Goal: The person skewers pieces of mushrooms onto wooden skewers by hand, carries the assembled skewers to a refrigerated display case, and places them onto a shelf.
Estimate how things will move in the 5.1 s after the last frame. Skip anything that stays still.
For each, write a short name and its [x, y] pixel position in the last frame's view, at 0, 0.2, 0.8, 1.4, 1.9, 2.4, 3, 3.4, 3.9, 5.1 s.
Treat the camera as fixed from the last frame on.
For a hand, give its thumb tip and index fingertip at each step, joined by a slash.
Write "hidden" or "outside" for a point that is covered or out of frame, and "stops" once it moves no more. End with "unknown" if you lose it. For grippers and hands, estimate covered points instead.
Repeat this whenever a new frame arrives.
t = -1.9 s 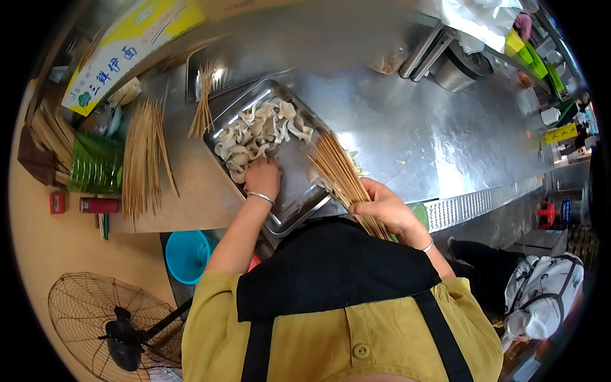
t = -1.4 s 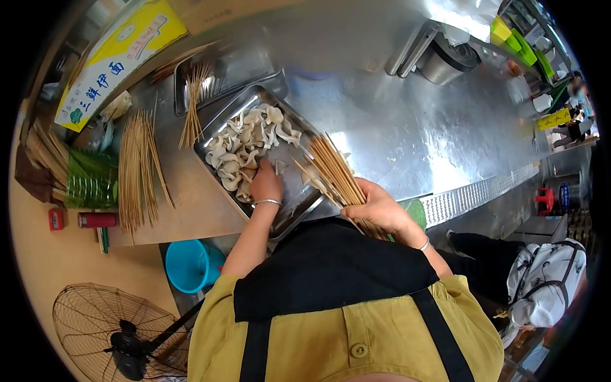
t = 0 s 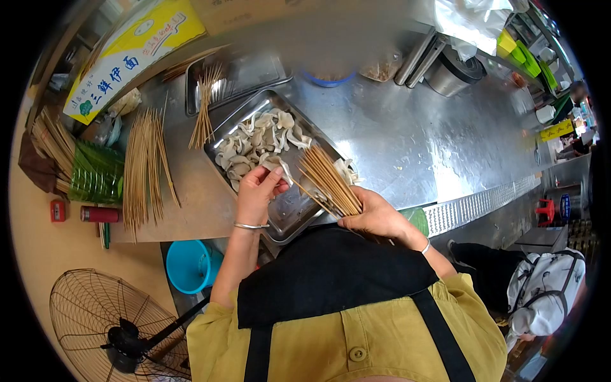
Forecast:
bundle of wooden skewers: [339, 190] [340, 189] [338, 192] [340, 190] [337, 189] [333, 189] [332, 190] [336, 187] [349, 181] [330, 189]
oyster mushroom piece: [280, 169] [287, 171] [308, 190] [303, 176] [301, 179] [297, 183] [296, 184] hidden hidden hidden
oyster mushroom piece: hidden hidden hidden [255, 175] [259, 179] [270, 171] [274, 176] [301, 185] [311, 168] [287, 187]
oyster mushroom piece: hidden hidden hidden hidden hidden hidden hidden hidden [274, 160] [258, 175]
left hand: [278, 168]/[282, 169] [290, 173]/[292, 170] [309, 178]/[306, 181] [262, 173]/[253, 178] [259, 179]/[256, 183] [266, 170]/[261, 158] [272, 176]/[268, 165] [298, 180]/[295, 172] [272, 166]/[275, 157] [248, 173]/[250, 159]
right hand: [341, 222]/[339, 198] [342, 221]/[339, 198] [346, 214]/[341, 201] [343, 215]/[338, 200] [340, 214]/[337, 199] [336, 220]/[334, 201] [335, 221]/[333, 201] [339, 217]/[338, 199] [355, 205]/[347, 190] [332, 227]/[328, 207]

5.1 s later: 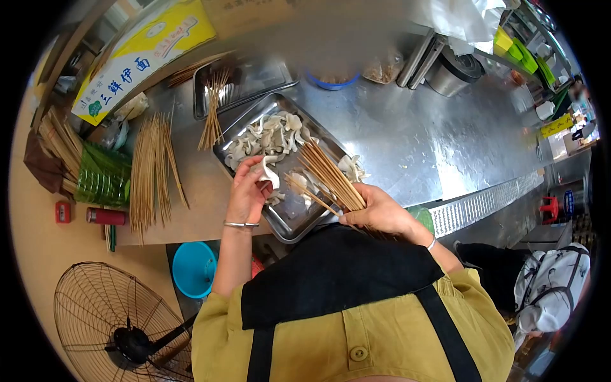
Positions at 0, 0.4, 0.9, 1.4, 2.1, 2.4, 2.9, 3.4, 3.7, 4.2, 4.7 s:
oyster mushroom piece: [269, 172] [277, 172] [289, 176] [304, 181] [310, 183] [313, 178] [310, 175] [302, 184] [303, 184] [300, 186] [298, 186]
left hand: [260, 170]/[261, 157] [267, 166]/[272, 155] [276, 171]/[284, 165] [298, 169]/[300, 164] [303, 174]/[303, 169] [261, 175]/[260, 174] [271, 175]/[264, 174] [257, 176]/[258, 174] [265, 172]/[265, 168] [261, 178]/[257, 168] [267, 183]/[264, 176]
right hand: [342, 221]/[338, 202] [340, 222]/[337, 204] [342, 221]/[339, 201] [344, 214]/[340, 196] [347, 211]/[340, 189] [352, 202]/[343, 192] [346, 209]/[341, 193] [338, 211]/[333, 192] [337, 214]/[334, 193] [334, 217]/[331, 195] [332, 217]/[330, 197]

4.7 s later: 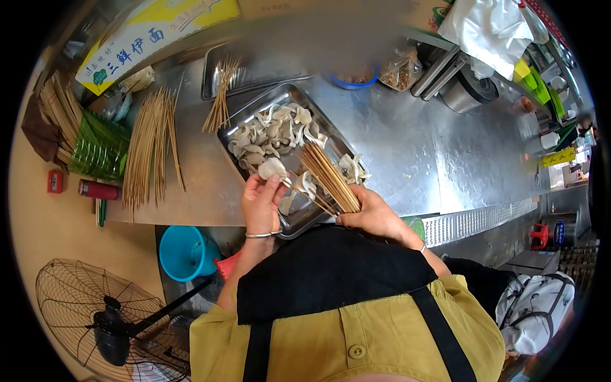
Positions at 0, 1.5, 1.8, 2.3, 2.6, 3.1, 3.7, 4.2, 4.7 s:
bundle of wooden skewers: [337, 185] [335, 185] [334, 187] [333, 187] [333, 186] [333, 188] [340, 187] [349, 186] [354, 185]
oyster mushroom piece: [273, 170] [302, 183] [300, 185] [299, 186] [299, 186] [299, 188] hidden hidden hidden
oyster mushroom piece: hidden [252, 169] [261, 170] [269, 170] [270, 170] [279, 176] [302, 181] [308, 180] [315, 175]
left hand: [275, 177]/[271, 169] [243, 173]/[244, 165] [256, 174]/[259, 165] [261, 173]/[262, 165] [266, 172]/[260, 161] [272, 174]/[269, 168] [298, 173]/[293, 171] [274, 193]/[274, 180] [269, 179]/[265, 173]
right hand: [337, 220]/[337, 199] [339, 217]/[334, 195] [337, 219]/[334, 196] [335, 220]/[333, 198] [335, 221]/[333, 199] [335, 222]/[333, 200] [344, 214]/[341, 194] [352, 213]/[344, 199] [358, 210]/[350, 196]

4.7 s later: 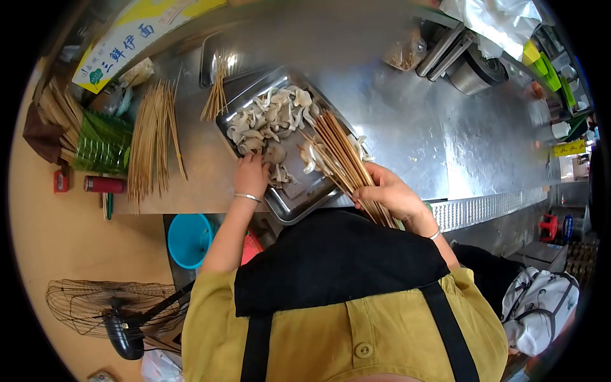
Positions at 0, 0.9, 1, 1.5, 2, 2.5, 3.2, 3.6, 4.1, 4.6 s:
bundle of wooden skewers: [351, 168] [342, 166] [338, 167] [335, 168] [330, 172] [328, 173] [349, 167] [344, 168] [329, 168] [325, 169]
oyster mushroom piece: hidden [250, 150] [251, 152] [259, 146] [259, 151] [276, 164] [300, 149] [291, 153] [277, 162] hidden
oyster mushroom piece: hidden hidden hidden hidden hidden hidden hidden [262, 162] [251, 165] [245, 159]
left hand: [267, 164]/[263, 157] [244, 147]/[251, 131] [243, 147]/[254, 130] [259, 147]/[256, 134] [251, 143]/[252, 138] [267, 156]/[267, 153] [281, 168]/[270, 167] [269, 159]/[269, 156] [250, 166]/[254, 156] [239, 159]/[239, 152]
right hand: [355, 195]/[348, 181] [346, 198]/[339, 181] [342, 198]/[335, 181] [339, 200]/[335, 176] [333, 206]/[330, 186] [333, 208]/[330, 189] [356, 196]/[346, 178] [347, 197]/[336, 179] [333, 202]/[328, 184] [330, 203]/[327, 184]

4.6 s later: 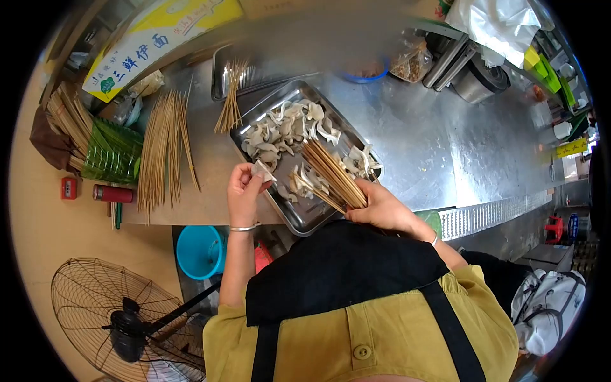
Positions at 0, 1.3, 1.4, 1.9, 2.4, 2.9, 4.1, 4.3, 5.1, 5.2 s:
bundle of wooden skewers: [343, 181] [339, 187] [339, 186] [343, 181] [356, 175] [356, 176] [343, 177] [342, 179] [335, 184] [336, 184]
oyster mushroom piece: [264, 172] [279, 178] [279, 178] [308, 175] [312, 163] [313, 166] hidden hidden hidden hidden
oyster mushroom piece: hidden hidden hidden hidden hidden hidden [265, 167] [265, 170] [281, 187] [285, 186]
left hand: [259, 172]/[257, 165] [270, 178]/[266, 172] [272, 178]/[268, 172] [302, 169]/[297, 165] [294, 185]/[287, 180] [282, 192]/[282, 183] [250, 161]/[255, 153] [260, 164]/[257, 156] [275, 183]/[271, 176] [272, 181]/[271, 176]
right hand: [348, 214]/[345, 196] [347, 223]/[342, 204] [347, 223]/[343, 205] [350, 209]/[347, 188] [363, 205]/[356, 199] [364, 210]/[357, 201] [347, 216]/[343, 204] [344, 219]/[340, 205] [340, 225]/[337, 206] [340, 225]/[336, 205]

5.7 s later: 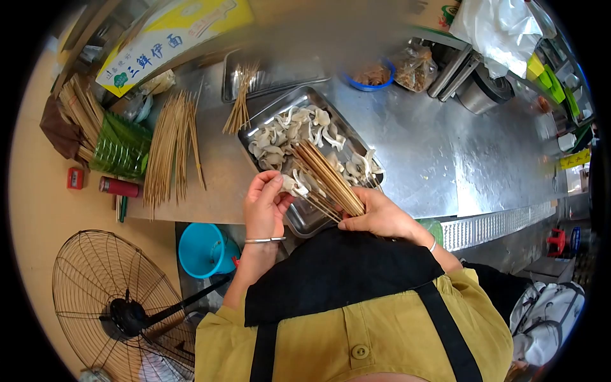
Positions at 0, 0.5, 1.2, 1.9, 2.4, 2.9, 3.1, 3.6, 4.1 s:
oyster mushroom piece: [291, 186] [308, 183] [302, 181] hidden hidden hidden hidden hidden hidden
oyster mushroom piece: hidden hidden hidden [273, 179] [275, 175] [287, 188] [280, 184] [277, 187] [287, 191]
left hand: [276, 177]/[276, 173] [295, 178]/[294, 175] [314, 187]/[304, 179] [268, 178]/[262, 177] [270, 170]/[261, 167] [281, 182]/[275, 174] [276, 178]/[269, 173] [272, 178]/[265, 174] [280, 182]/[274, 178]
right hand: [340, 225]/[337, 207] [345, 215]/[344, 197] [351, 216]/[345, 198] [344, 216]/[342, 197] [341, 223]/[338, 203] [339, 224]/[340, 206] stops

